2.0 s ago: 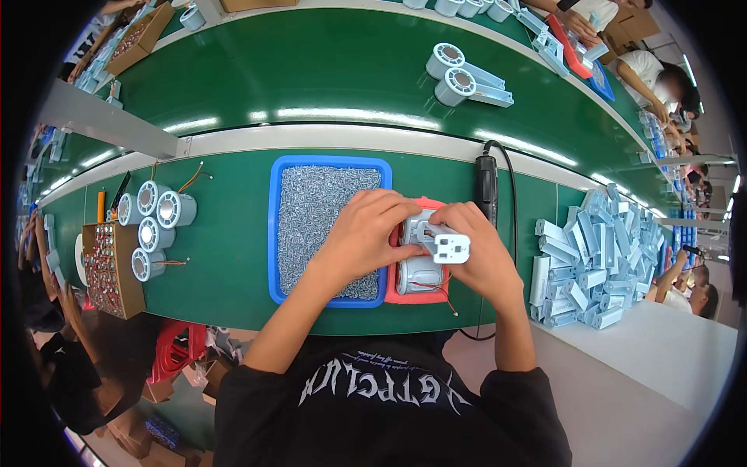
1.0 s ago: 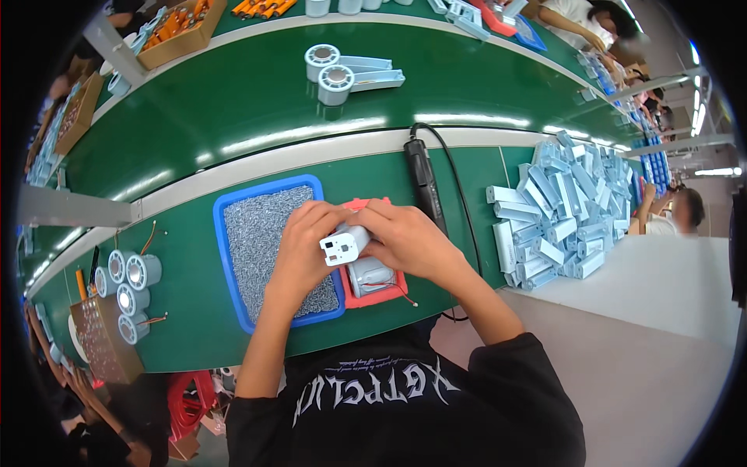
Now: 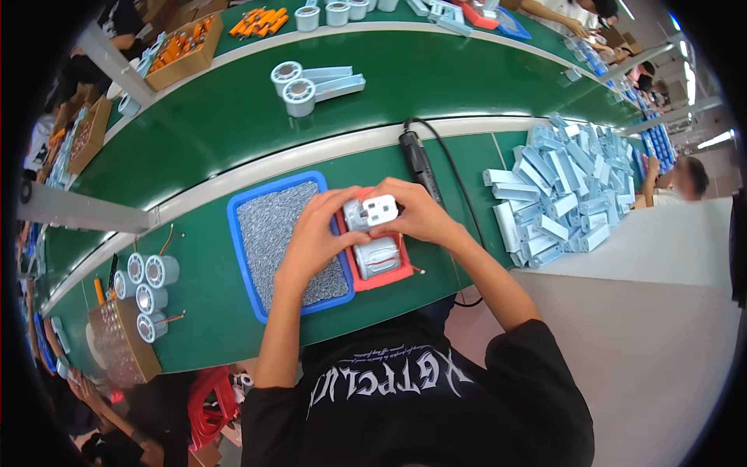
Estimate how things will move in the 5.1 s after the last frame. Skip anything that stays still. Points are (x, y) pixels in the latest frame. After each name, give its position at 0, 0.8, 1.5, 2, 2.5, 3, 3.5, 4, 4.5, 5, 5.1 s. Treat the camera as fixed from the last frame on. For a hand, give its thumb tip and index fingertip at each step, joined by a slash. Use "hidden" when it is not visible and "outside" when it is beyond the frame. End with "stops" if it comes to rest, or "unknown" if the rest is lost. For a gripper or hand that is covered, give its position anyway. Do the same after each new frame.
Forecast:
light blue plastic handle shell: (516, 193) (505, 187) (447, 233) (421, 264) (399, 257) (390, 263) stops
left hand: (365, 233)/(355, 199) (388, 265)/(394, 256) (395, 264)/(395, 257) (393, 269)/(388, 254) (383, 277)/(370, 245) (382, 274)/(370, 244) (387, 278)/(372, 247) (389, 278)/(372, 249) (388, 275)/(370, 249) (331, 200)/(331, 185) (336, 202)/(334, 185)
right hand: (382, 219)/(376, 195) (515, 195)/(512, 180) (454, 248)/(457, 201) (412, 277)/(431, 243) (411, 261)/(394, 241) (410, 262)/(390, 243) (406, 267)/(383, 247) (411, 265)/(391, 246) (410, 263)/(387, 244) (444, 207)/(427, 194) (439, 205)/(423, 189)

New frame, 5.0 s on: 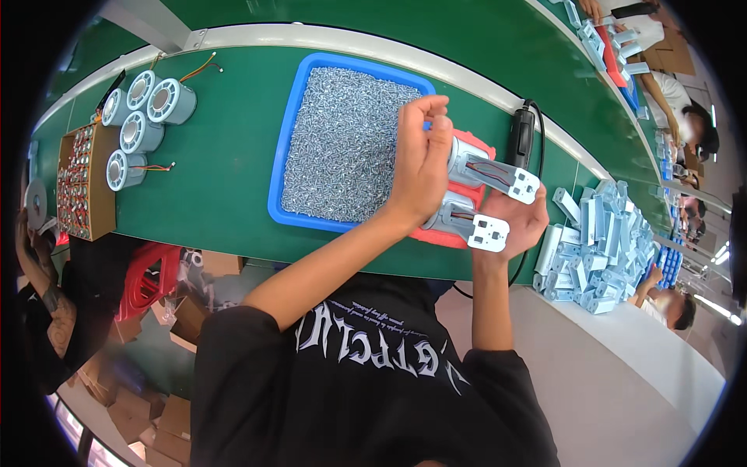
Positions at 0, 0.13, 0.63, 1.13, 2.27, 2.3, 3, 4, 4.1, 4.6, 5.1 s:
light blue plastic handle shell: (477, 228) (477, 228) (477, 228) (475, 229) (533, 253) (535, 250) (557, 200) (574, 179) stops
light blue cylindrical motor housing with wires: (448, 214) (448, 214) (448, 214) (449, 212) (454, 207) (455, 208) (474, 220) (395, 224) (410, 229) (454, 306) (461, 285)
left hand: (446, 124)/(446, 109) (447, 129)/(446, 110) (423, 116)/(438, 113) (431, 234)/(447, 191) (424, 238)/(448, 195) (424, 238)/(449, 196) (436, 258)/(465, 205) (359, 222)/(380, 147) (382, 235)/(398, 165) (443, 326)/(487, 266) (477, 352)/(515, 232)
right hand: (536, 204)/(522, 179) (534, 199)/(521, 173) (536, 216)/(531, 183) (473, 235)/(470, 204) (486, 239)/(511, 219) (495, 235)/(521, 219) (534, 196)/(542, 201) (557, 201)/(566, 206) (549, 224)/(556, 220) (388, 306)/(464, 225) (381, 288)/(426, 217)

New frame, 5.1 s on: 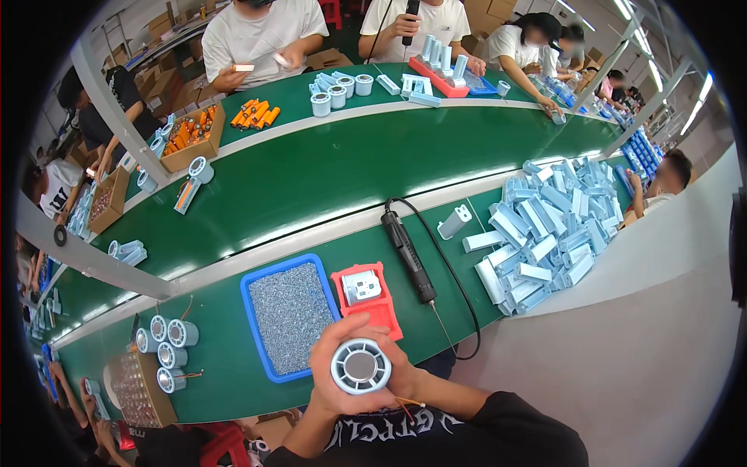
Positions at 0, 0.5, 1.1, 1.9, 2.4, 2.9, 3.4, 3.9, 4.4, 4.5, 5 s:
light blue cylindrical motor housing with wires: (361, 367) (353, 337) (328, 397) (352, 406) (371, 412) (394, 361) (390, 343) (381, 335) (380, 338) (381, 345) (383, 338)
left hand: (394, 399)/(364, 321) (375, 348)/(346, 311) (304, 385)/(314, 376) (348, 357)/(344, 350) (375, 417)/(358, 392) (408, 418)/(371, 332) (399, 410)/(370, 317) (389, 401)/(360, 312) (394, 381)/(377, 304) (395, 375)/(381, 309) (285, 396)/(303, 278)
right hand: (357, 394)/(352, 338) (353, 365)/(366, 310) (330, 401)/(318, 392) (354, 354)/(348, 353) (370, 414)/(357, 394) (399, 397)/(402, 336) (393, 385)/(395, 320) (386, 380)/(381, 311) (380, 383)/(380, 315) (381, 386)/(381, 320) (384, 378)/(388, 315)

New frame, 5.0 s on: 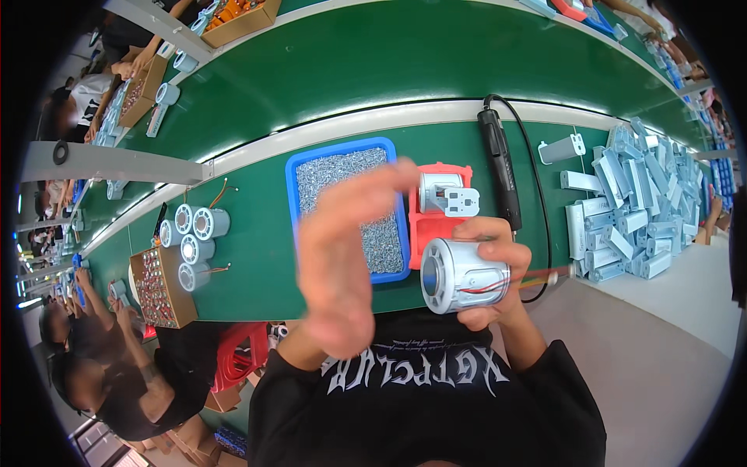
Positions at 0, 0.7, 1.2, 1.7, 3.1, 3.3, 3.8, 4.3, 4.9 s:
light blue plastic handle shell: (563, 148) (563, 148) (563, 148) (563, 144) (485, 267) (473, 252) (450, 249) (448, 249) (463, 248)
light blue cylindrical motor housing with wires: (465, 276) (452, 300) (444, 251) (445, 237) (443, 232) (441, 240) (440, 242) (440, 244) (443, 235)
left hand: (319, 374)/(384, 176) (423, 348)/(418, 263) (441, 279)/(436, 235) (435, 261)/(436, 222) (457, 266)/(457, 247) (437, 260)/(431, 228) (432, 260)/(434, 225) (440, 264)/(437, 227) (372, 247)/(367, 229)
right hand: (447, 325)/(481, 248) (431, 343)/(454, 286) (498, 249)/(524, 210) (545, 150)/(568, 137) (465, 284)/(506, 235) (459, 272)/(468, 231) (468, 254)/(454, 227) (464, 260)/(451, 231) (503, 171)/(518, 143)

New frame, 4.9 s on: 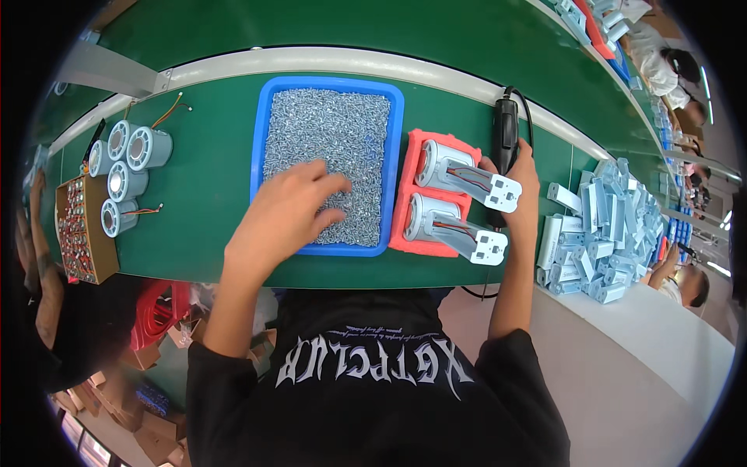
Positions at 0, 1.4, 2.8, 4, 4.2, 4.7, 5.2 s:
black electric screwdriver: (504, 152) (663, 336) (614, 329) (616, 319) (613, 308) (650, 306) (642, 327)
left hand: (342, 212)/(342, 190) (438, 238)/(449, 229) (336, 229)/(343, 219) (432, 233)/(441, 224) (432, 234)/(441, 224) (431, 231)/(440, 223) (432, 243)/(445, 234)
right hand: (496, 161)/(519, 139) (705, 370)/(707, 359) (647, 394)/(683, 393) (646, 380)/(690, 366) (650, 353)/(696, 340) (693, 337)/(710, 323) (688, 363)/(709, 355)

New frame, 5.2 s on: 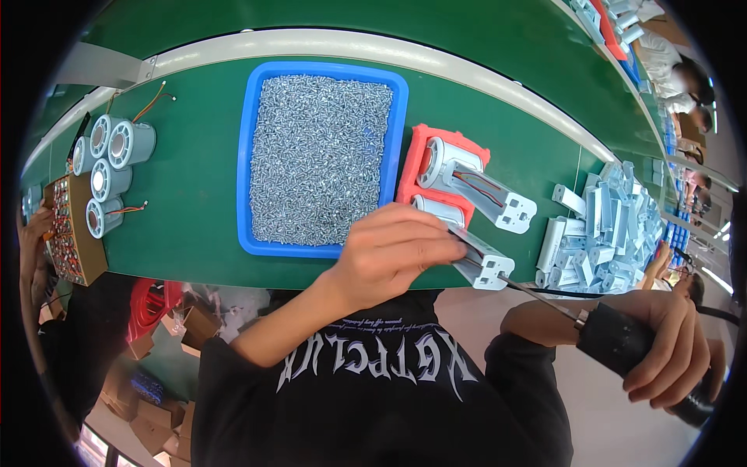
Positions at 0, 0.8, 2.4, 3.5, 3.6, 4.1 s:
black electric screwdriver: (642, 360) (614, 355) (614, 365) (666, 376) (674, 376) (679, 341)
left hand: (438, 250)/(453, 243) (352, 231)/(360, 225) (381, 226)/(391, 213) (396, 213)/(404, 205) (431, 214)/(442, 206) (464, 202)/(479, 193)
right hand: (679, 398)/(699, 393) (647, 419)/(675, 419) (655, 423)/(678, 418) (684, 406)/(697, 404) unknown

